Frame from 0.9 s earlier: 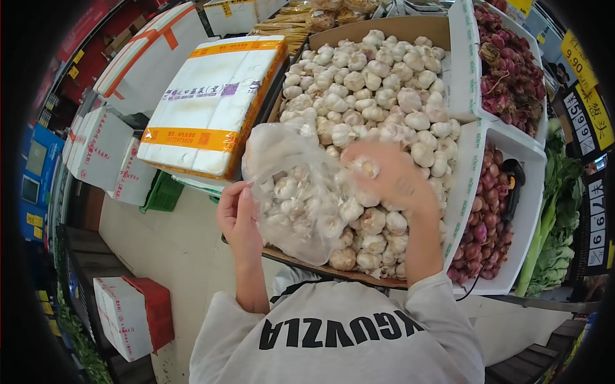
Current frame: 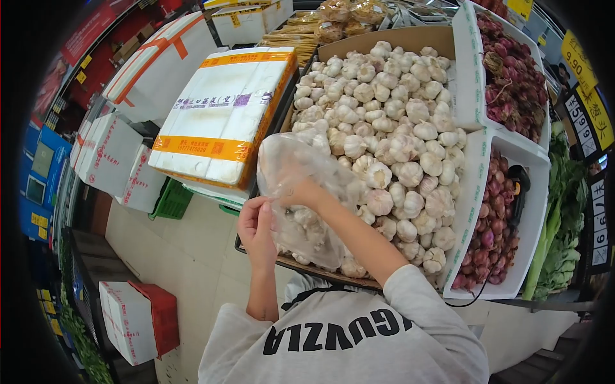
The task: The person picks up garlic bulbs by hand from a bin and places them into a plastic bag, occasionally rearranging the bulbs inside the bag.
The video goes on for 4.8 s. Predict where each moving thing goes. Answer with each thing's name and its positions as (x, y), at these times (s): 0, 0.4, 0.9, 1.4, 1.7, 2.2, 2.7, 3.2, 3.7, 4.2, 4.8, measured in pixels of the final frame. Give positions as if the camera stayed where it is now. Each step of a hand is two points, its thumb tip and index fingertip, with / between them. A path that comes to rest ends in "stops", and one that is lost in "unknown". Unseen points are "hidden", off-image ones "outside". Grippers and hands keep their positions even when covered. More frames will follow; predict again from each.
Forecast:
white garlic bulb: hidden hidden (414, 115) (429, 115) (415, 114) hidden hidden hidden hidden hidden hidden
white garlic bulb: hidden hidden hidden hidden hidden (449, 139) (449, 139) (449, 139) (449, 139) (453, 126) (452, 124)
left hand: (266, 204)/(269, 201) (278, 206)/(282, 205) (275, 204)/(278, 202) (283, 201)/(288, 200) (277, 201)/(281, 198) (246, 181)/(249, 176) (246, 191)/(251, 187) (251, 190)/(255, 188) (246, 193)/(250, 190) (254, 190)/(260, 187) (264, 194)/(270, 191)
right hand: (272, 185)/(275, 170) (289, 212)/(296, 195) (402, 120)/(415, 108) (421, 114)/(424, 111) (418, 121)/(425, 111) (298, 205)/(289, 195) (262, 184)/(261, 182) (263, 192)/(262, 187) (276, 195)/(271, 164) (449, 145)/(459, 112) (448, 118)/(461, 106)

